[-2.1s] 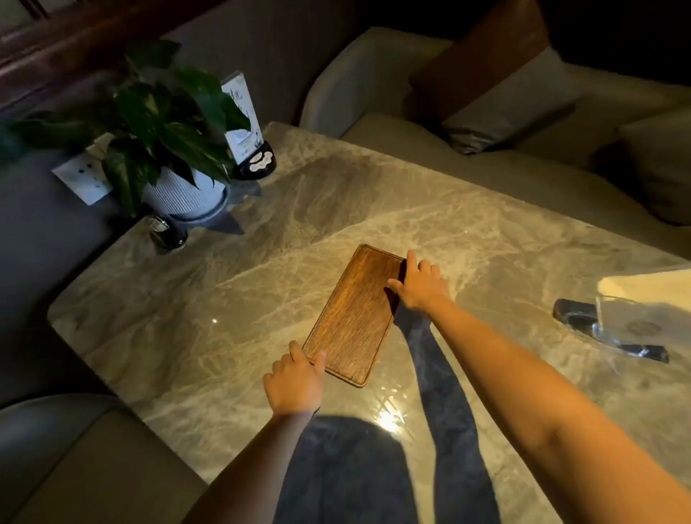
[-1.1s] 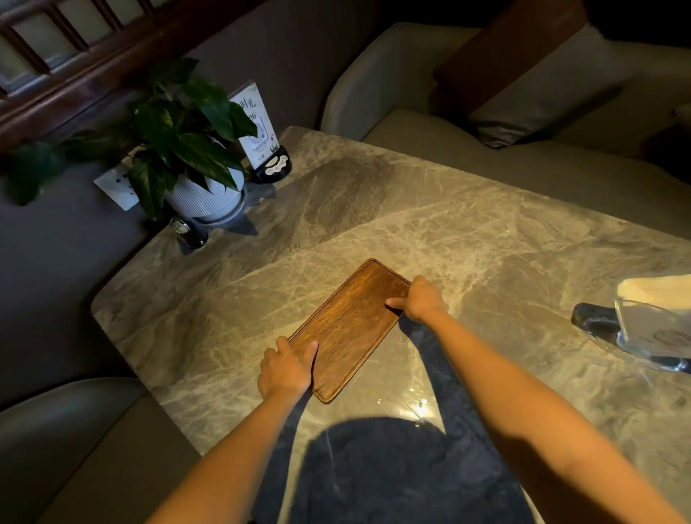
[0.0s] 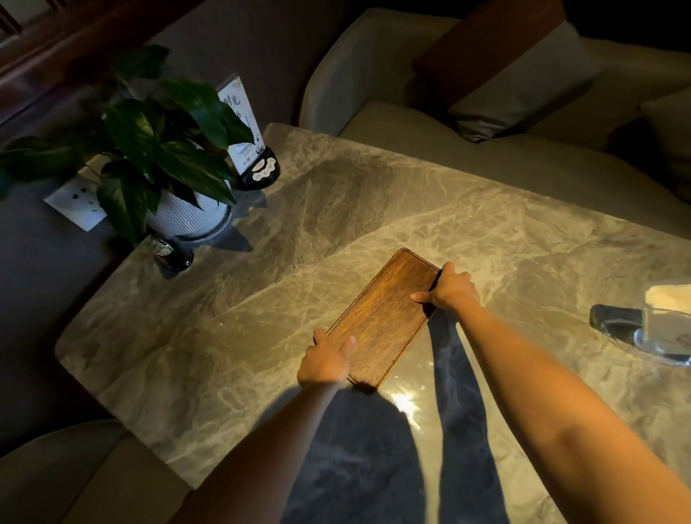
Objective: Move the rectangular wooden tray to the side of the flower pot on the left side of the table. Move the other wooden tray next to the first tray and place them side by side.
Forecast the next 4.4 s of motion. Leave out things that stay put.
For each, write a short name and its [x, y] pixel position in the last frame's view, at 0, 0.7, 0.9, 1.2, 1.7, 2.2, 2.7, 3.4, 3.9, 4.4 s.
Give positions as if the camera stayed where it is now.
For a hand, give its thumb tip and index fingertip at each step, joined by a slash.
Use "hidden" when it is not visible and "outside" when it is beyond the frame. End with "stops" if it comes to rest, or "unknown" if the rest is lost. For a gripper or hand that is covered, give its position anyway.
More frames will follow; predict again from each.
dark wooden tray: [382, 318] [267, 254] [252, 254] [249, 254] [241, 250] stops
left hand: [348, 335]/[320, 335] [230, 269]/[211, 273] [222, 271]/[197, 274] [221, 271]/[192, 273] [206, 271]/[184, 270] [326, 262]/[308, 224] [570, 348]/[562, 293] outside outside outside
right hand: [410, 295]/[445, 275] [287, 231]/[319, 208] [272, 232]/[304, 209] [269, 230]/[296, 206] [278, 218]/[298, 194] [381, 235]/[409, 192] [666, 363]/outside outside outside outside

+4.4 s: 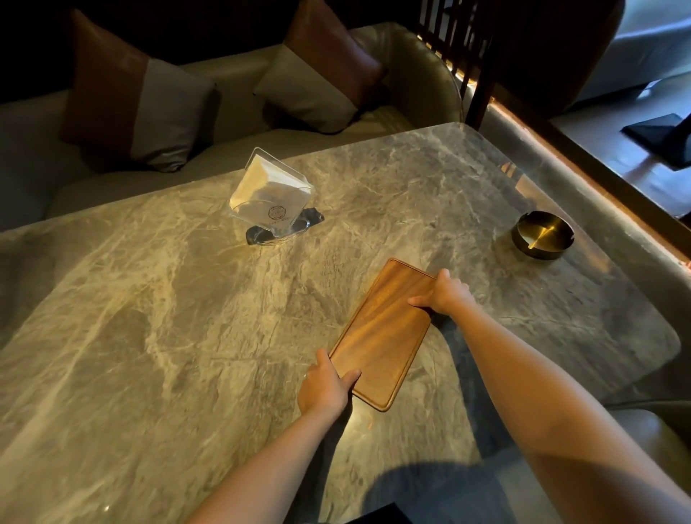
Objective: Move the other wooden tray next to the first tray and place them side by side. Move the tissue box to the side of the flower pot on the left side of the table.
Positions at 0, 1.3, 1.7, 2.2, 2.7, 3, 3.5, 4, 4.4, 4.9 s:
light wooden tray: [383, 333] [30, 368] outside outside outside outside stops
clear acrylic tissue holder: [272, 197] [272, 197] [272, 197] [272, 197] [272, 197] [272, 197] [272, 197] [272, 197] [275, 200] [270, 217]
left hand: [357, 366]/[329, 354] outside outside outside outside outside [108, 240]/[71, 214] [249, 215]/[215, 172] [268, 215]/[241, 174] [254, 229]/[237, 198]
right hand: [407, 300]/[441, 280] [32, 320]/[79, 285] outside/[22, 315] outside/[17, 315] outside/[4, 311] outside [113, 221]/[109, 168] [256, 199]/[267, 139] [282, 211]/[292, 159] [282, 221]/[285, 186]

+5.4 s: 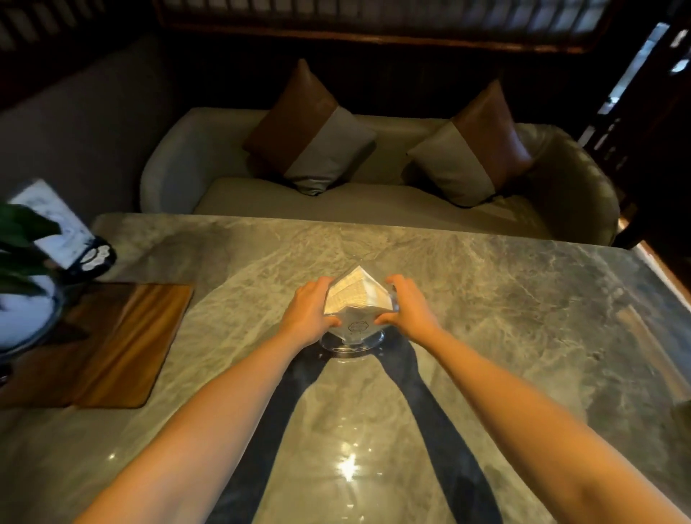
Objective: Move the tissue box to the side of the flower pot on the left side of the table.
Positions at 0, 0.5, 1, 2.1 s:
clear acrylic tissue holder: [357, 310] [171, 319] outside outside
left hand: [341, 321]/[332, 282] [140, 345]/[116, 302] outside outside
right hand: [372, 322]/[384, 281] [176, 331]/[185, 284] outside outside

